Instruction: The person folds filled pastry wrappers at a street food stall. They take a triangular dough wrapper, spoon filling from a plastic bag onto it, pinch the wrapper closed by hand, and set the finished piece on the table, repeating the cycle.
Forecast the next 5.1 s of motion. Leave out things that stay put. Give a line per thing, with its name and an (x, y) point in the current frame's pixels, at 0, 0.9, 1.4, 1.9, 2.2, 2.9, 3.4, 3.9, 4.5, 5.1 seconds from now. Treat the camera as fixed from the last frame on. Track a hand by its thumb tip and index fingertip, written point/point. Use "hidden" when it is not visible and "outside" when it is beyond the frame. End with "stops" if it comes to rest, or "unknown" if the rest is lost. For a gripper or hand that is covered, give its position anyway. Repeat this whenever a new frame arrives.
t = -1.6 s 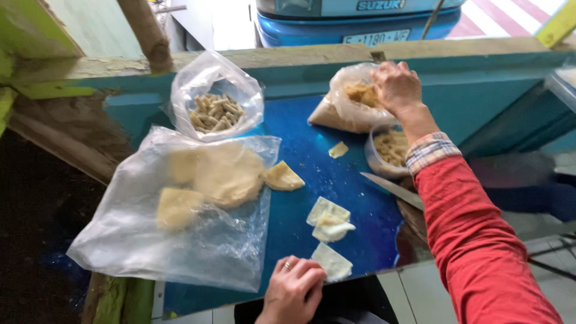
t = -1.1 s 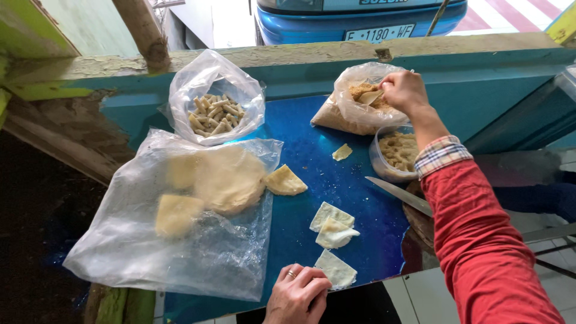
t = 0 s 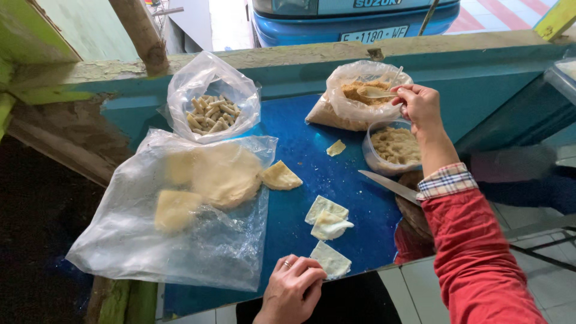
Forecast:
small plastic spoon: (376, 93) (344, 248) (346, 248) (394, 123) (389, 115) (378, 94) stops
triangular dough wrapper: (331, 260) (331, 260) (331, 260) (331, 260) (331, 260) (327, 258) (326, 256) (325, 257) (325, 250) (325, 249)
left hand: (319, 284)/(322, 277) (318, 266)/(327, 247) (319, 268)/(327, 256) (307, 268)/(307, 258) (313, 270)/(312, 259) (313, 258)/(306, 255) (318, 261)/(314, 252) (320, 271)/(320, 265) (320, 260)/(320, 256) (320, 247)/(313, 241)
right hand: (399, 88)/(392, 90) (366, 244)/(356, 237) (370, 243)/(362, 237) (426, 123)/(416, 124) (376, 89)/(382, 88) (346, 264)/(350, 255) (336, 264)/(337, 252) (330, 274)/(327, 259) (329, 256)/(327, 250) (333, 252)/(330, 247)

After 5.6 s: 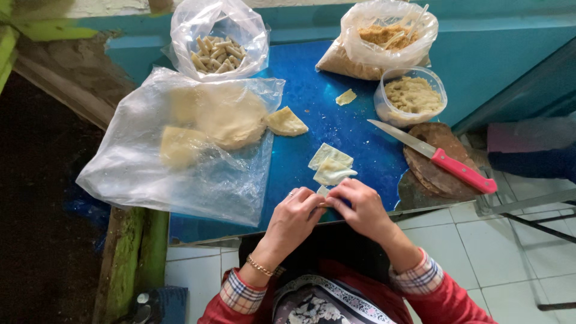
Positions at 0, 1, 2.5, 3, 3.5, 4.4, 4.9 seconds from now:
triangular dough wrapper: (334, 173) (334, 173) (334, 173) (337, 174) (331, 175) (333, 196) (333, 196)
left hand: (323, 209)/(322, 203) (323, 201)/(320, 201) (313, 189)/(313, 187) (326, 178)/(318, 179) (320, 176)/(312, 174) (316, 203)/(314, 202) (316, 206)/(318, 198)
right hand: (329, 200)/(331, 197) (330, 205)/(331, 198) (291, 64)/(284, 44) (348, 176)/(352, 172) (343, 181)/(340, 176) (414, 114)/(403, 107) (369, 172)/(347, 169)

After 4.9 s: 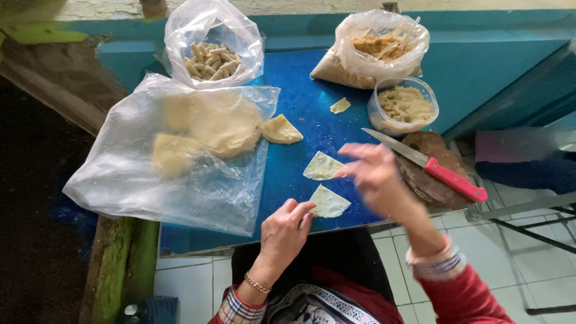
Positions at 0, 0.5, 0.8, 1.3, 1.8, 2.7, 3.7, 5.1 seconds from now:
small plastic spoon: (389, 48) (389, 48) (389, 50) (390, 52) (376, 62) (368, 136) (338, 197) (391, 51)
left hand: (310, 214)/(312, 206) (313, 217)/(312, 216) (311, 222)/(311, 220) (310, 227)/(311, 222) (311, 225)/(310, 221) (311, 221)/(310, 216) (316, 216)/(323, 201) (312, 212)/(303, 206)
right hand: (363, 179)/(342, 177) (398, 113)/(387, 108) (380, 58)/(393, 47) (406, 39)/(404, 41) (389, 51)/(386, 55) (399, 132)/(393, 135) (357, 194)/(353, 188) (350, 200)/(353, 195)

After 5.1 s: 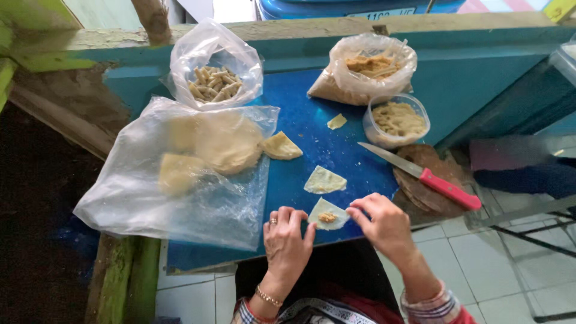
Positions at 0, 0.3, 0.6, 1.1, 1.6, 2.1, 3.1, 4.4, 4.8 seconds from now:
triangular dough wrapper: (328, 215) (327, 215) (325, 214) (327, 214) (324, 208) (321, 206) (322, 213) (316, 198) hidden
left hand: (314, 224)/(305, 219) (311, 217)/(305, 217) (316, 216)/(309, 212) (317, 222)/(314, 210) (315, 214)/(314, 213) (315, 206)/(312, 205) (320, 218)/(322, 216) (301, 201)/(304, 198) (304, 206)/(306, 203)
right hand: (350, 211)/(353, 206) (340, 213)/(344, 210) (331, 212)/(335, 204) (333, 218)/(334, 199) (325, 219)/(324, 210) (321, 210)/(322, 205) (324, 213)/(325, 210) (321, 200)/(314, 188) (257, 73)/(254, 59)

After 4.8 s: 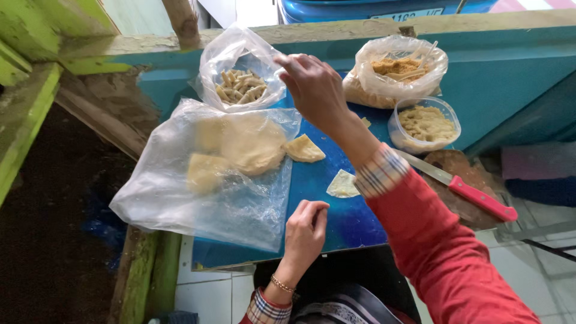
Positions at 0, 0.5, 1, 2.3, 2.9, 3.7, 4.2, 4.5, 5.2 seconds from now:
small plastic spoon: (411, 72) (411, 72) (411, 72) (411, 72) (409, 72) (406, 72) (412, 73) (415, 73) (361, 199)
triangular dough wrapper: (343, 185) (346, 181) (343, 185) (349, 208) stops
left hand: (324, 209)/(326, 206) (335, 186)/(328, 187) (325, 181)/(322, 177) (330, 214)/(334, 210) (329, 224)/(331, 217) (334, 230)/(334, 225) (333, 226)/(334, 221) (333, 224)/(334, 220) (329, 214)/(331, 203)
right hand: (282, 76)/(280, 62) (359, 183)/(365, 182) (357, 185)/(357, 180) (369, 204)/(349, 188) (409, 68)/(411, 62) (417, 63)/(414, 68) (428, 59)/(423, 63) (433, 62)/(426, 67) (382, 194)/(376, 195)

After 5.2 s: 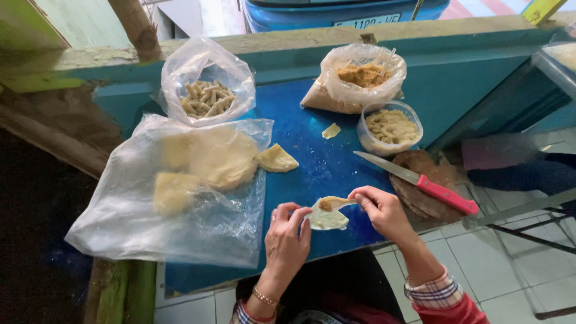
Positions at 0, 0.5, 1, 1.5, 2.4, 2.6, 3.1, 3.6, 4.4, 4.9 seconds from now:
small plastic spoon: (337, 203) (332, 207) (335, 207) (352, 157) (373, 78) stops
triangular dough wrapper: (328, 217) (328, 217) (328, 217) (328, 217) (324, 215) (324, 215) (323, 213) (324, 212) (321, 204) (321, 204)
left hand: (307, 221)/(309, 210) (309, 221)/(320, 205) (313, 225)/(325, 213) (317, 221)/(319, 206) (305, 217)/(298, 216) (305, 212)/(299, 213) (304, 212)/(300, 212) (317, 212)/(312, 208) (315, 203)/(310, 205) (314, 201)/(311, 202)
right hand: (357, 196)/(351, 197) (352, 209)/(345, 202) (355, 208)/(347, 201) (373, 157)/(366, 156) (344, 215)/(348, 212) (340, 213)/(344, 211) (336, 209)/(340, 208) (327, 218)/(330, 199) (319, 207)/(319, 202) (321, 211)/(321, 206)

